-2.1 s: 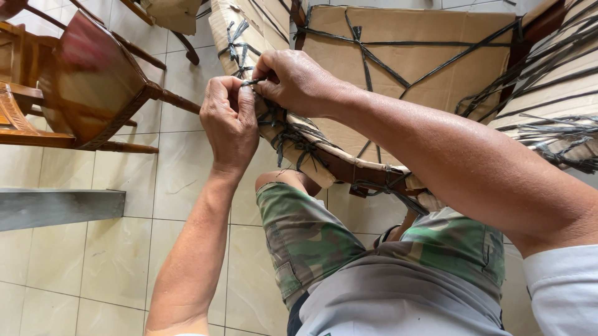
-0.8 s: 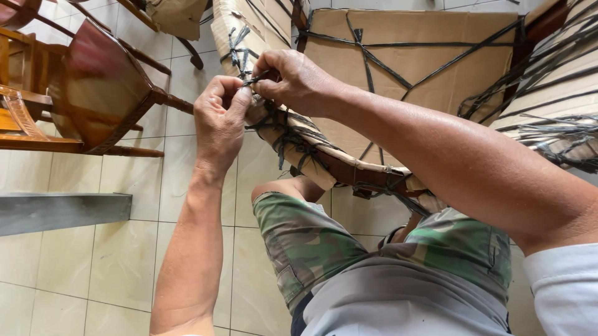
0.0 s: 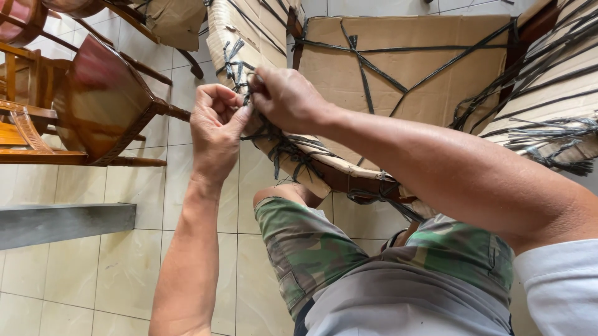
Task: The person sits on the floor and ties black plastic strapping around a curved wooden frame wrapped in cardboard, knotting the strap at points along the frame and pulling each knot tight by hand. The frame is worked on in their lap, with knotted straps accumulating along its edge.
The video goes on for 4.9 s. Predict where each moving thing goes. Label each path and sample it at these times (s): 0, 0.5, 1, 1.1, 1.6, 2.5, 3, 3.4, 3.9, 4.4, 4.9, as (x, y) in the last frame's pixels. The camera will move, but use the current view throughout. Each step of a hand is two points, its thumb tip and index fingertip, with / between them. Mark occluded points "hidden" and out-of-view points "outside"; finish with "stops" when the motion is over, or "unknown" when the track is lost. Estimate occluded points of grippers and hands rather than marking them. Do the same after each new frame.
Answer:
black plastic strap: (247, 95) (245, 89) (247, 95) (250, 97) (251, 99) (256, 100) (257, 103) (256, 102) (259, 98) (253, 89) (259, 89)
left hand: (248, 104)/(230, 95) (244, 97)/(242, 96) (248, 99)/(243, 103) (241, 99)/(239, 104) (249, 116)/(239, 128) (233, 103)/(237, 113) (231, 93)/(236, 103) (244, 89)/(249, 92) (264, 101)/(262, 97) (258, 96)/(256, 95) (265, 97)/(261, 97)
right hand: (251, 99)/(253, 95) (253, 91)/(259, 90) (247, 80)/(255, 85) (249, 76)/(258, 83) (253, 71)/(262, 80) (255, 68)/(255, 80) (262, 95)/(273, 101) (260, 92)/(278, 102) (257, 89)/(272, 98) (259, 87)/(258, 90) (261, 81)/(264, 85)

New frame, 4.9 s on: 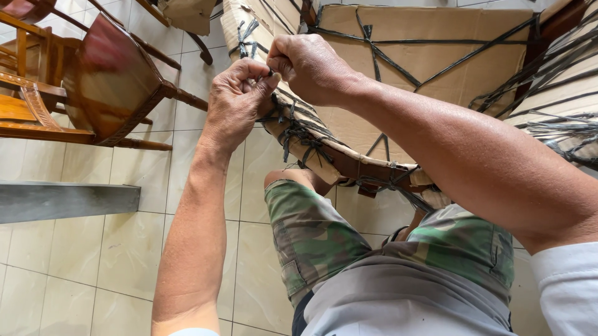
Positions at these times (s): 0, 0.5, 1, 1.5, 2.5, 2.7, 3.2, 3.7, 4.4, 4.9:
black plastic strap: (271, 73) (261, 69) (266, 82) (266, 79) (263, 80) (268, 83) (280, 83) (274, 85) (268, 89) (270, 90)
left hand: (277, 81)/(272, 81) (265, 71)/(262, 72) (262, 76)/(254, 75) (262, 83)/(256, 75) (257, 76)/(256, 74) (258, 80)/(259, 71) (259, 70)/(261, 65) (265, 84)/(261, 85) stops
right hand: (273, 65)/(276, 69) (269, 72)/(276, 76) (272, 91)/(278, 95) (271, 93)/(279, 95) (265, 70)/(266, 75) (271, 73)/(259, 71) (274, 81)/(260, 80) (265, 78)/(258, 78) (264, 81)/(263, 82) (264, 81)/(258, 83)

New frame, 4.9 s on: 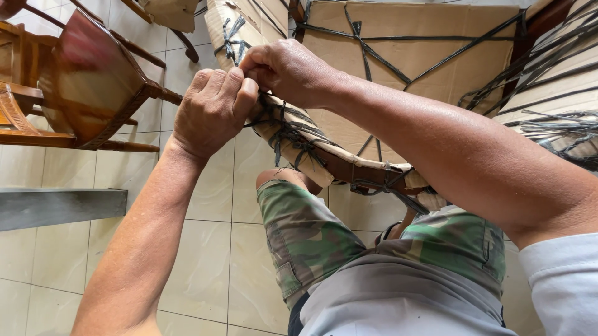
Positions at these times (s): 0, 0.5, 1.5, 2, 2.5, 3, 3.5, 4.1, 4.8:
black plastic strap: (259, 86) (257, 85) (258, 89) (259, 88) (259, 88) (256, 87) (249, 79) (243, 75) (244, 74)
left hand: (252, 84)/(246, 81) (253, 89)/(250, 83) (256, 88)/(250, 84) (255, 88)/(251, 84) (255, 90)/(251, 84) (256, 87)/(250, 81) (254, 90)/(249, 81) (247, 82)/(226, 63) (246, 82)/(242, 78)
right hand: (252, 78)/(246, 79) (251, 81)/(249, 80) (251, 77)/(251, 81) (249, 76)/(251, 80) (251, 77)/(251, 80) (253, 79)/(252, 78) (254, 75)/(250, 78) (260, 82)/(250, 76) (257, 76)/(258, 68)

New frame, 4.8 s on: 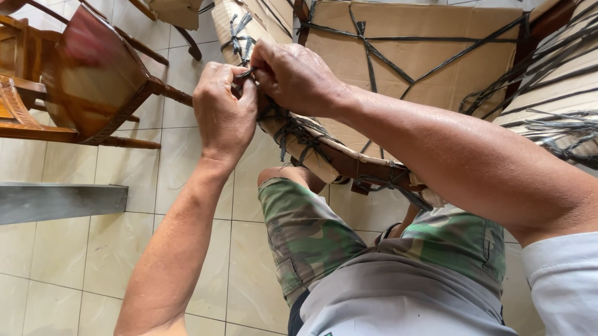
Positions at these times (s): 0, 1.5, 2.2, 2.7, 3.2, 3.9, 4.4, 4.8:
black plastic strap: (248, 75) (248, 68) (250, 83) (258, 84) (263, 80) (265, 74) stops
left hand: (249, 83)/(246, 78) (244, 84)/(241, 82) (230, 74)/(220, 85) (240, 106)/(236, 131) (244, 91)/(245, 109) (264, 77)/(265, 67) (269, 76)/(266, 75) (271, 79)/(269, 78)
right hand: (261, 77)/(262, 69) (258, 71)/(265, 67) (262, 72)/(268, 72) (262, 60)/(276, 68) (272, 58)/(280, 70) (263, 67)/(277, 71) (251, 51)/(255, 47) (264, 64)/(260, 71)

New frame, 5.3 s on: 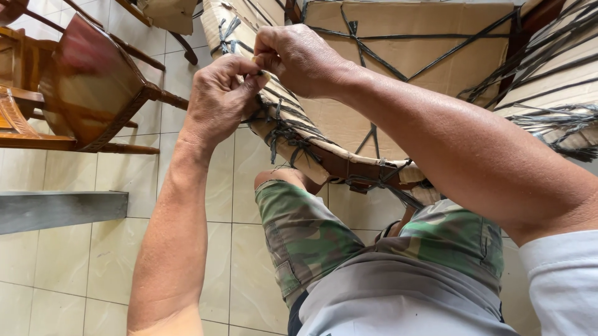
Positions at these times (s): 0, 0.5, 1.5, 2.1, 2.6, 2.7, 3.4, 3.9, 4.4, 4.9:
left hand: (265, 82)/(263, 79) (253, 68)/(248, 73) (249, 79)/(239, 80) (247, 80)/(238, 78) (243, 72)/(248, 67) (247, 75)/(250, 67) (253, 78)/(253, 74) (253, 78)/(251, 77) (249, 81)/(247, 81) (244, 84)/(244, 85)
right hand: (256, 62)/(264, 62) (259, 65)/(266, 67) (263, 87)/(269, 88) (263, 90)/(269, 91) (259, 83)/(264, 81) (258, 76)/(258, 69) (258, 74)/(244, 65) (264, 74)/(256, 73) (254, 72)/(256, 75) (255, 74)/(255, 76)

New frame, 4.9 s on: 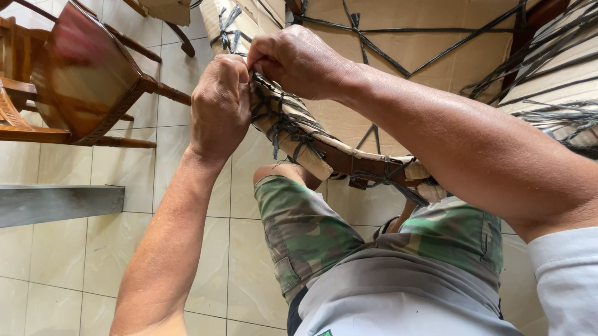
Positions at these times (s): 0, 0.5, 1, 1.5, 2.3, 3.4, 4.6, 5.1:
black plastic strap: (252, 74) (257, 71) (250, 71) (246, 67) (251, 60) stops
left hand: (244, 76)/(244, 78) (252, 76)/(251, 75) (244, 72)/(243, 71) (246, 72)/(242, 68) (251, 67)/(243, 71) (234, 61)/(233, 63) (257, 64)/(258, 65) (244, 55)/(246, 57)
right hand: (255, 67)/(254, 68) (255, 71)/(251, 67) (256, 63)/(258, 64) (258, 62)/(253, 63) (263, 62)/(258, 63) (259, 48)/(259, 54) (250, 53)/(261, 52) (265, 40)/(246, 27)

